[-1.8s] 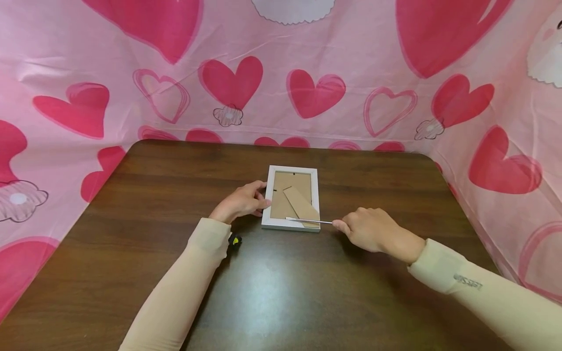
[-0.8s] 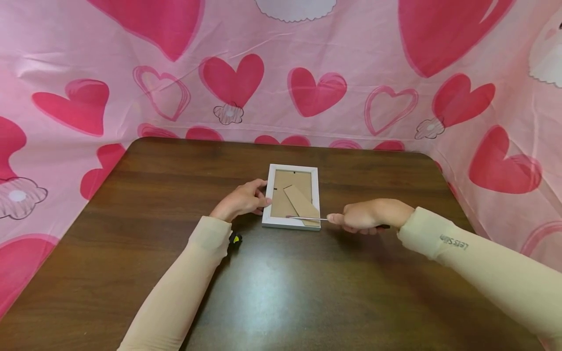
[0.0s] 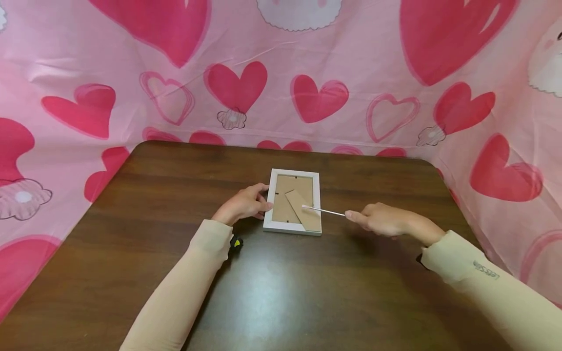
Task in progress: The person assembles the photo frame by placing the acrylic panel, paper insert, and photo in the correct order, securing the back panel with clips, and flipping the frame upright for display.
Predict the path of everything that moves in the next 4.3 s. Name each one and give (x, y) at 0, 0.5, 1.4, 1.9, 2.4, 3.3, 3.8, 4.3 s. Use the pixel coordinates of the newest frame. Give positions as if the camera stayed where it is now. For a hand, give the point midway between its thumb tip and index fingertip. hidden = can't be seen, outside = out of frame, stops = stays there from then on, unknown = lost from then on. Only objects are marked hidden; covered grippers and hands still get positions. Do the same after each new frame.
screwdriver with black and yellow handle: (351, 216) (365, 209) (362, 210) (362, 211) (361, 210) (360, 208) stops
right hand: (362, 225) (366, 212) (364, 214) (364, 216) (366, 219) (370, 217) stops

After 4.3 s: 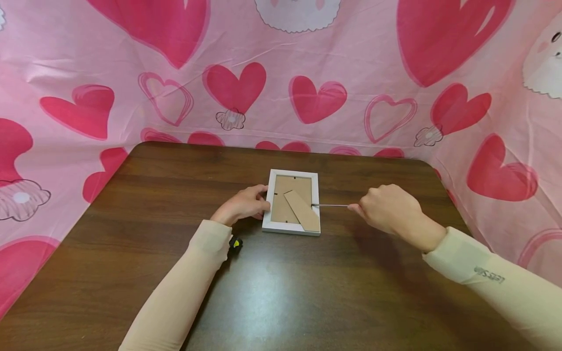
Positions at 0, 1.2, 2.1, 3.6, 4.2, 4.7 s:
screwdriver with black and yellow handle: (354, 207) (347, 202) (355, 194) (352, 200) (345, 196) (337, 193)
right hand: (366, 213) (356, 207) (364, 200) (358, 204) (353, 198) (342, 195)

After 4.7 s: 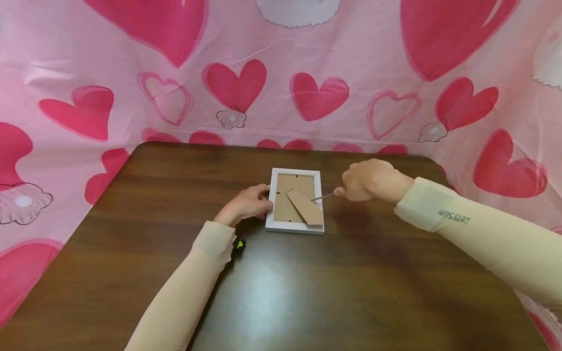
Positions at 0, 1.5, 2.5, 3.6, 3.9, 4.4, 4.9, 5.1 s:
screwdriver with black and yellow handle: (340, 192) (340, 188) (342, 193) (398, 188) (397, 196) (393, 196) (389, 200) (388, 201)
right hand: (345, 193) (347, 188) (346, 193) (399, 196) (392, 200) (394, 202) stops

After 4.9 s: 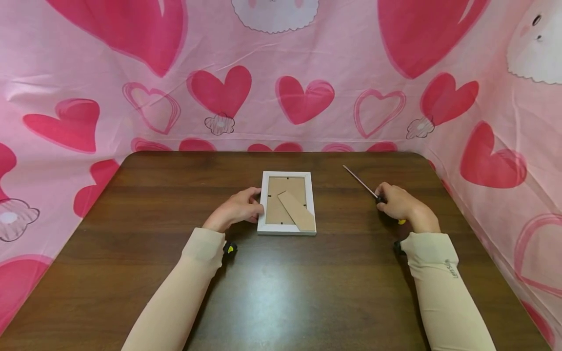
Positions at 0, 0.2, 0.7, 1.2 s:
left hand: (262, 202) (262, 202) (262, 211) (261, 218)
right hand: (379, 200) (379, 201) (378, 196) (343, 178)

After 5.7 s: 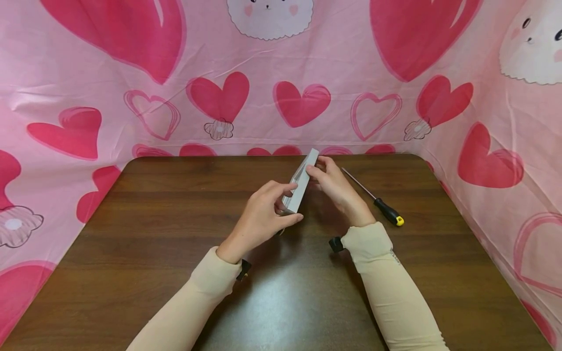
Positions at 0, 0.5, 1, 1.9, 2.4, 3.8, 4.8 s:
white and grey photo frame: (297, 187) (298, 188) (298, 190) (295, 194) (296, 196) (296, 200) (296, 201)
left hand: (299, 203) (304, 205) (306, 210) (299, 211) (291, 208) (279, 214) (278, 214)
right hand: (311, 161) (311, 163) (311, 167) (314, 170) (316, 171) (316, 182) (315, 186)

